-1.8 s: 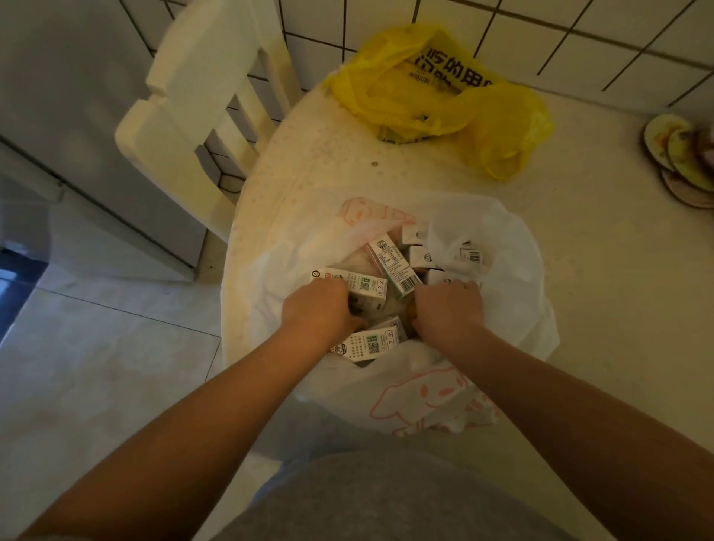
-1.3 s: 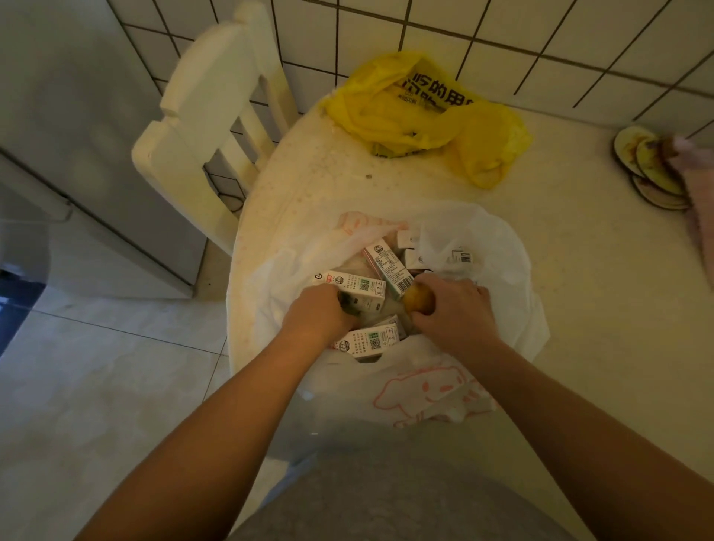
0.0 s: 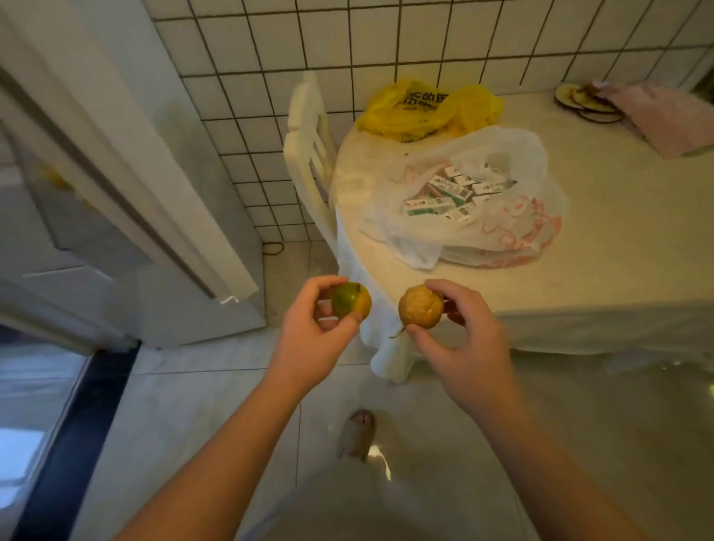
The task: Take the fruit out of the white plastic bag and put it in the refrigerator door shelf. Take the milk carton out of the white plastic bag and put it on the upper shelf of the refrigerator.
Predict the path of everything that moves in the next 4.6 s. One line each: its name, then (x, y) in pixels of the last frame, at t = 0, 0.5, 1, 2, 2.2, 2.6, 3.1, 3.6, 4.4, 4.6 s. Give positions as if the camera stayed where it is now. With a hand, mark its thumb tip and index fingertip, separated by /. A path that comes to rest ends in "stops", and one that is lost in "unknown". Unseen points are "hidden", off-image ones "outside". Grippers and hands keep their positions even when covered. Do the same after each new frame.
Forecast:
green and yellow citrus fruit: (351, 301) (80, 336) outside (104, 208) stops
wrinkled yellow passion fruit: (421, 307) (141, 322) outside (126, 223) stops
left hand: (363, 310)/(350, 282) (89, 350)/(59, 321) outside (87, 214)/(127, 189) (69, 183)/(101, 154) (21, 220)/(7, 159) (127, 357)/(92, 309) (345, 424)/(311, 360) (462, 219)/(441, 209) (456, 213)/(445, 209)
right hand: (409, 333)/(425, 286) (121, 350)/(126, 297) outside (111, 213)/(120, 209) (74, 202)/(79, 171) (46, 247)/(42, 198) (144, 375)/(142, 307) (373, 408)/(376, 339) (515, 210)/(511, 183) (491, 192)/(483, 173)

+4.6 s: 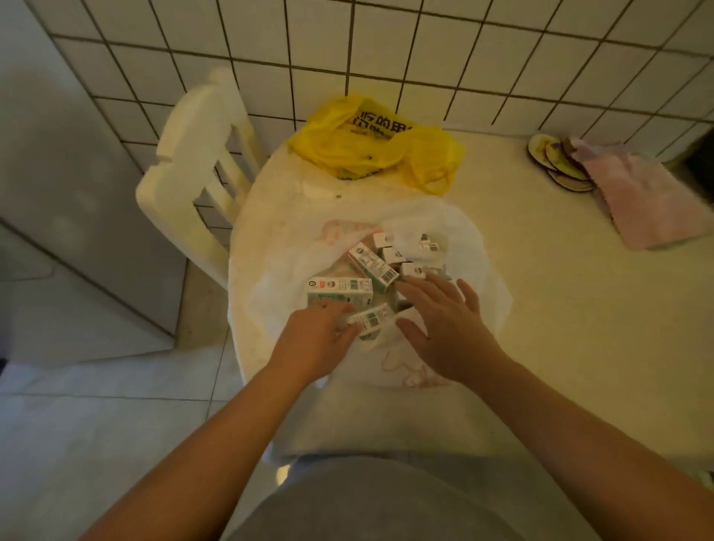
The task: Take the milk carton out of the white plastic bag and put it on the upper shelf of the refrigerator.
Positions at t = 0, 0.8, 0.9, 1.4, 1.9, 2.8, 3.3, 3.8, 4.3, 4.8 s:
white and green milk carton: (370, 320) (364, 321) (361, 317) (340, 284) (315, 416) outside hidden hidden hidden hidden
white and green milk carton: (339, 291) (336, 288) (345, 283) (417, 221) (418, 334) outside hidden hidden hidden hidden
left hand: (358, 325)/(349, 309) (361, 334)/(352, 323) (359, 333)/(353, 323) (340, 288)/(338, 290) (306, 440)/(281, 425) unknown
right hand: (399, 318)/(396, 282) (354, 288)/(345, 275) (359, 277)/(355, 271) (435, 237)/(423, 242) (446, 384)/(408, 343) outside unknown

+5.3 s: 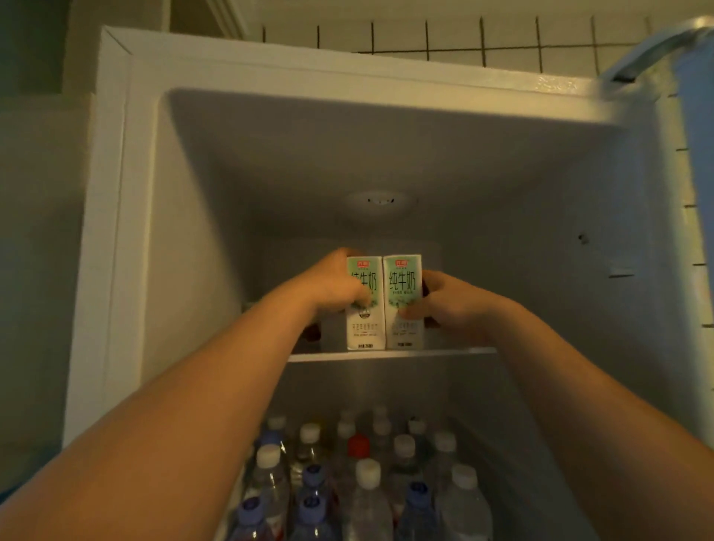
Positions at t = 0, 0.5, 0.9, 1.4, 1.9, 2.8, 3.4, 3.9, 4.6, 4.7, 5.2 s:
white and green milk carton: (365, 302) (350, 301) (341, 301) (340, 304) (348, 314) (348, 314) hidden hidden hidden hidden hidden
white and green milk carton: (404, 302) (380, 300) (366, 301) (363, 300) (366, 307) (366, 307) hidden hidden hidden hidden hidden
left hand: (365, 306)/(364, 268) (354, 305)/(348, 276) (344, 305)/(337, 276) (333, 297)/(336, 265) (363, 267)/(353, 249) outside unknown
right hand: (402, 318)/(393, 297) (380, 314)/(378, 304) (366, 315)/(369, 308) (362, 306)/(369, 296) (375, 283)/(389, 265) outside/(493, 482) unknown

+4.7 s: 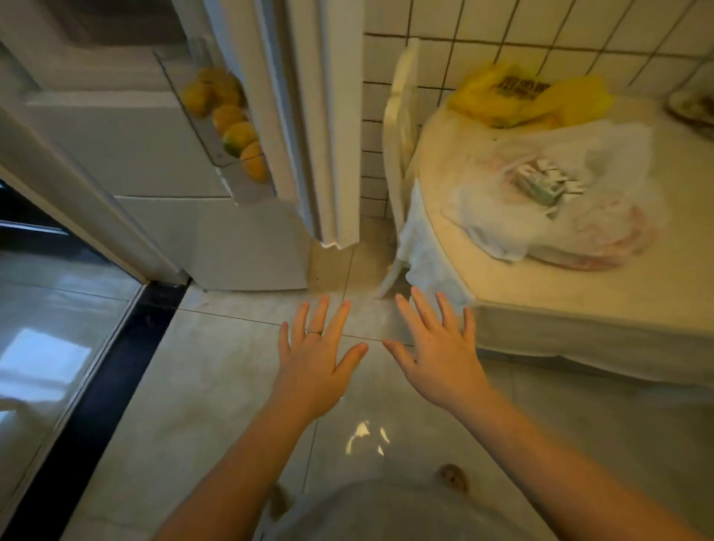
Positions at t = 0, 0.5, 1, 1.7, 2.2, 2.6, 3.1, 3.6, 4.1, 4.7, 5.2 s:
white and green milk carton: hidden hidden hidden (544, 222) (544, 222) (546, 221) (538, 207) (591, 173) (532, 300) outside outside
white and green milk carton: hidden hidden hidden (620, 227) (625, 230) (600, 240) (627, 204) (662, 172) (595, 226) (385, 456) (126, 487)
white plastic bag with red print: (558, 195) (558, 195) (558, 195) (540, 222) (519, 237) (519, 237) (519, 237) (519, 237) (519, 237) (519, 237) hidden
left hand: (362, 341)/(343, 297) (588, 309)/(554, 270) (606, 253)/(581, 203) (605, 259)/(608, 240) (633, 242)/(610, 248) (560, 231)/(542, 212) (549, 211)/(535, 205) (612, 168)/(601, 165) (552, 288)/(520, 292) outside outside
right hand: (385, 336)/(399, 295) (632, 305)/(630, 269) (613, 244)/(610, 183) (669, 229)/(660, 224) (660, 234)/(647, 222) (613, 244)/(595, 220) (634, 213)/(633, 194) (696, 156)/(681, 158) (645, 189)/(614, 230) (383, 461)/(374, 466) (56, 515)/(64, 519)

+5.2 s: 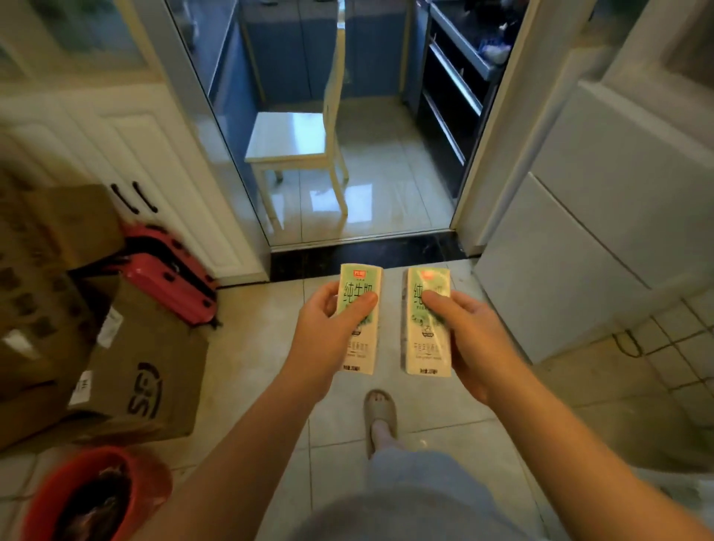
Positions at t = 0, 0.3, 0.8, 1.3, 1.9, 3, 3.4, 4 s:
white and green milk carton: (358, 318) (393, 156) (523, 45) outside outside outside outside outside
white and green milk carton: (428, 320) (428, 160) (554, 50) outside outside outside outside outside
left hand: (369, 295)/(362, 286) (401, 144)/(388, 143) (532, 45)/(529, 46) outside outside outside outside outside
right hand: (424, 294)/(414, 298) (426, 140)/(417, 147) (555, 42)/(556, 42) outside outside outside outside outside

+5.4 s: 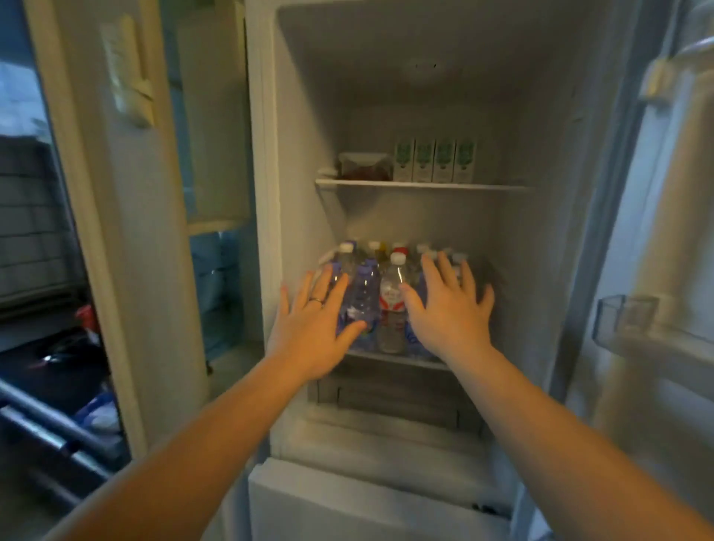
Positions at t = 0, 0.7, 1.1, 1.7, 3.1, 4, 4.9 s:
left hand: (363, 318)/(343, 268) outside unknown
right hand: (405, 281)/(424, 252) outside unknown

